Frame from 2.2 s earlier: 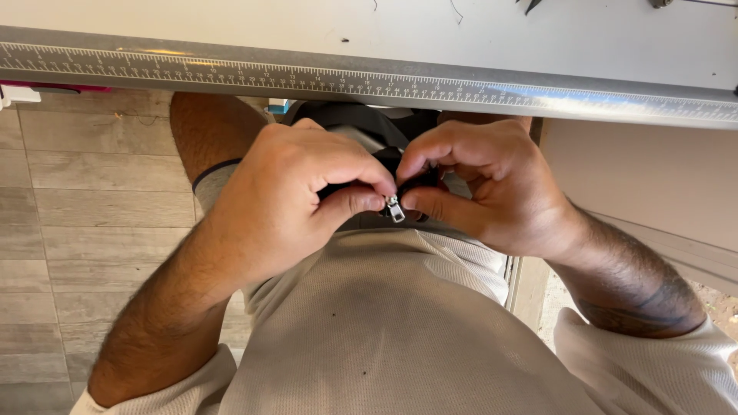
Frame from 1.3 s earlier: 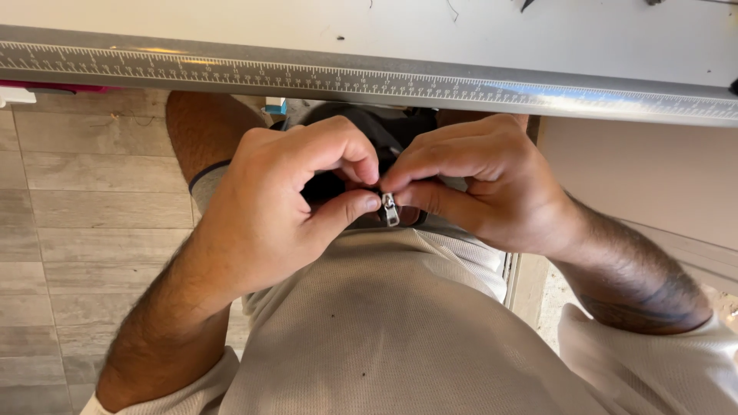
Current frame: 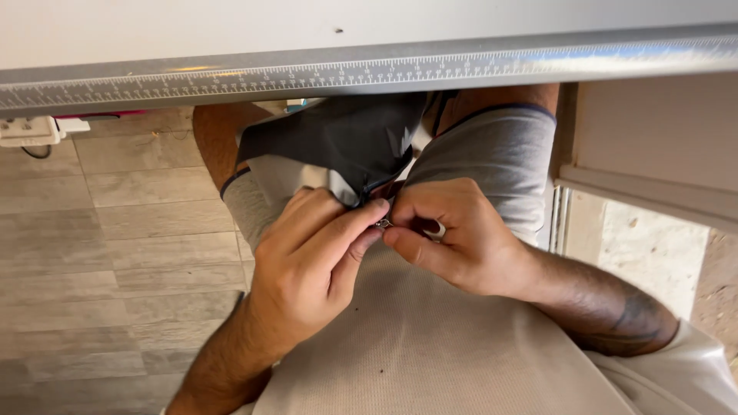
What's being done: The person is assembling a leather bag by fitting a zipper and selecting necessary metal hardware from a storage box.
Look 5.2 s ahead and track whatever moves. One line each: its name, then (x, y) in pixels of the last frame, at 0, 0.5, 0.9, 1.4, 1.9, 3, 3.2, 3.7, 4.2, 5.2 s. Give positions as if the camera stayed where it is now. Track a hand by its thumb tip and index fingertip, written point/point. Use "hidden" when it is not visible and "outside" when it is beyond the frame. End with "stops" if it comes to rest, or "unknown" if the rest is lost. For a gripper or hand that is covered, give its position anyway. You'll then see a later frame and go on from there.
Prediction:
silver zipper slider: (384, 224) (383, 235) (374, 227) (373, 232) (376, 215) (346, 181) (342, 198) (242, 172) (217, 133) outside
burgundy leather zipper panel with black lining: (340, 148) (350, 160) (337, 161) (333, 168) (334, 191) (268, 195) (264, 206) (254, 153) (298, 136) (91, 22)
left hand: (370, 225)/(383, 204) (352, 223)/(375, 228) (347, 222)/(367, 218) (339, 224)/(364, 231) (308, 222)/(323, 228) (241, 200)/(141, 136) (231, 221)/(120, 145) (85, 197)/outside (72, 148)/(49, 140) outside
right hand: (386, 230)/(403, 241) (380, 246)/(416, 262) (375, 236)/(393, 259) (369, 239)/(410, 259) (378, 216)/(417, 239) (413, 176)/(414, 179) (378, 170)/(377, 135) (421, 123)/(428, 108) (431, 34)/(442, 27) (220, 150)/(238, 155)

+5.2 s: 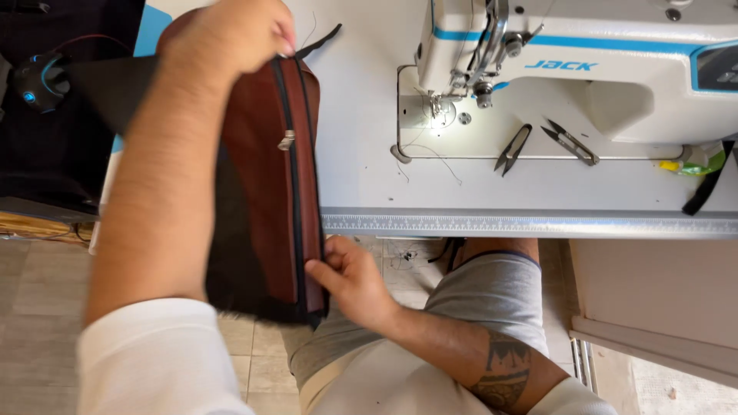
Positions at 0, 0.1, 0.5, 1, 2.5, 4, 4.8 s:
silver zipper slider: (286, 141) (313, 140) (324, 136) (324, 136) (324, 158) (351, 224) (349, 223)
burgundy leather zipper panel with black lining: (263, 190) (286, 188) (280, 177) (280, 177) (282, 194) (315, 197) (316, 195)
curved burgundy leather piece: (176, 30) (176, 30) (176, 30) outside (452, 300) (444, 220) (427, 212)
left hand: (286, 48)/(291, 53) (311, 66)/(315, 53) (221, 33)/(208, 17) (144, 19)/(126, 12) (324, 108)/(317, 99) (391, 172)/(404, 152) (389, 173)/(399, 161)
right hand: (308, 263)/(319, 267) (328, 247)/(340, 244) (399, 199)/(402, 191) (392, 179)/(397, 169) (454, 292)/(451, 291) (424, 179)/(425, 179) (410, 181)/(412, 184)

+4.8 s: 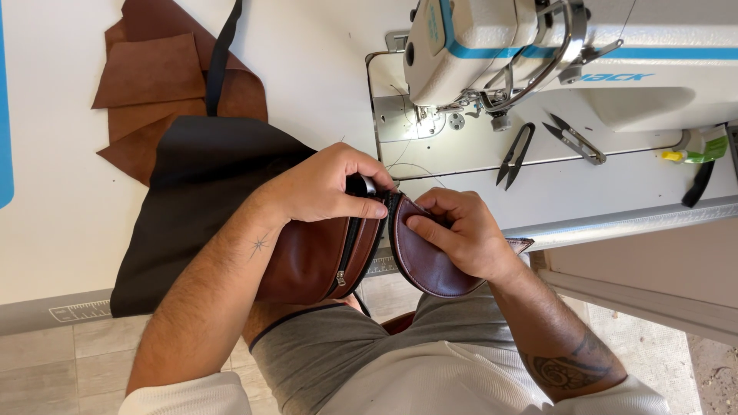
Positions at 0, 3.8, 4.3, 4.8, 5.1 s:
silver zipper slider: (340, 278) hidden hidden (183, 129) (215, 120)
burgundy leather zipper panel with black lining: (288, 236) hidden hidden (164, 164) (186, 145)
curved burgundy leather piece: (436, 256) hidden hidden (319, 92) (326, 83)
right hand: (411, 219)/(412, 220) outside outside (675, 250)/(655, 243) (484, 244)/(476, 233)

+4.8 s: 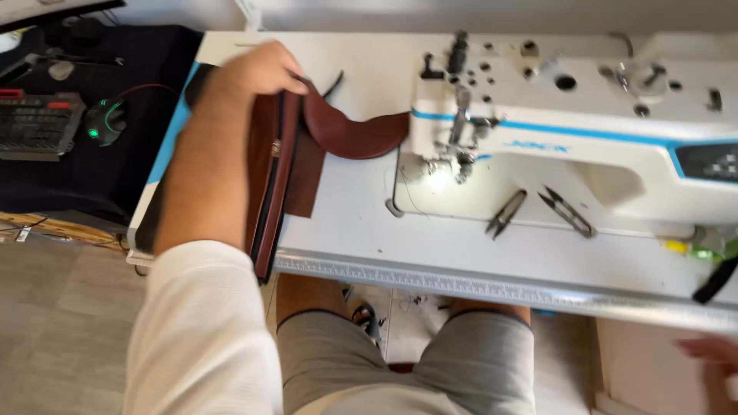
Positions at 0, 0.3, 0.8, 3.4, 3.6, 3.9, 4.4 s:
silver zipper slider: (276, 148) (299, 151) (283, 141) hidden hidden hidden hidden
burgundy leather zipper panel with black lining: (259, 167) (277, 164) (234, 153) hidden hidden hidden hidden
left hand: (304, 94)/(304, 82) (334, 110)/(335, 101) (202, 119)/(187, 106) unknown
right hand: (706, 357)/(685, 346) (462, 272)/(454, 259) (387, 285)/(383, 260) outside outside outside outside

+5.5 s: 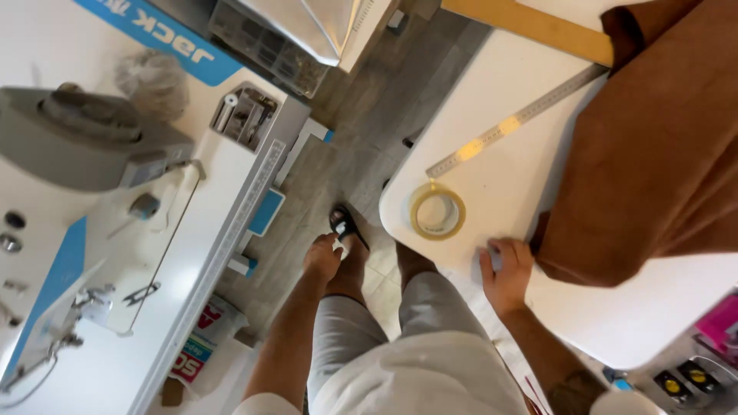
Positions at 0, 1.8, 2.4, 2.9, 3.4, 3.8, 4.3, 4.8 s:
clear plastic compartment box: (268, 48) (284, 83) (346, 203) (434, 369) (539, 379) (533, 329) (579, 294) (560, 282)
left hand: (340, 249)/(336, 235) (310, 114)/(300, 104) unknown
right hand: (481, 249)/(490, 245) (487, 247)/(493, 250) (487, 249)/(495, 253) outside outside (603, 358)/(598, 342) (659, 327)/(672, 321) (600, 353)/(590, 352)

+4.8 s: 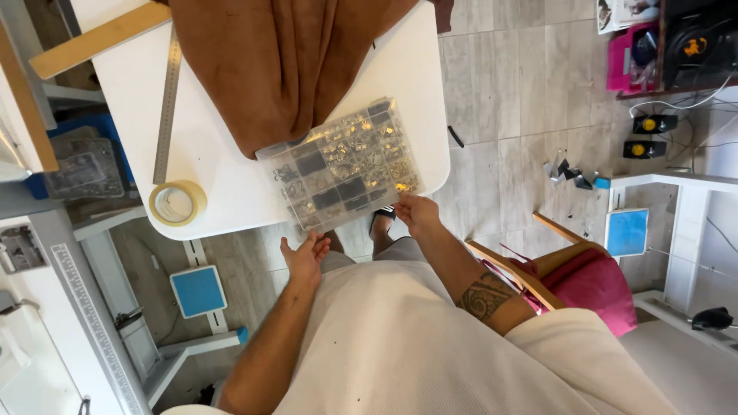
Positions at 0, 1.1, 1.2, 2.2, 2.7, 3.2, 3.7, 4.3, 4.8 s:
clear plastic compartment box: (343, 168) (324, 165) (319, 162) (312, 156) (326, 165) (348, 186) (342, 167) (340, 153) hidden
bunch of small metal hardware: hidden hidden hidden (322, 129) (357, 139) (439, 204) (459, 223) (516, 205) hidden
left hand: (313, 233)/(283, 241) (214, 76)/(207, 76) (213, 75)/(206, 76) (208, 82)/(206, 85) (238, 132)/(227, 120) (278, 208)/(256, 179) (390, 218)/(386, 193) (392, 211)/(421, 193) (494, 224)/(494, 224)
right hand: (405, 193)/(407, 198) (331, 146)/(331, 145) (326, 145)/(324, 142) (320, 132)/(317, 132) (355, 134)/(357, 135) (442, 192)/(440, 198) (462, 200)/(453, 215) (557, 200)/(518, 173) (566, 273)/(557, 272)

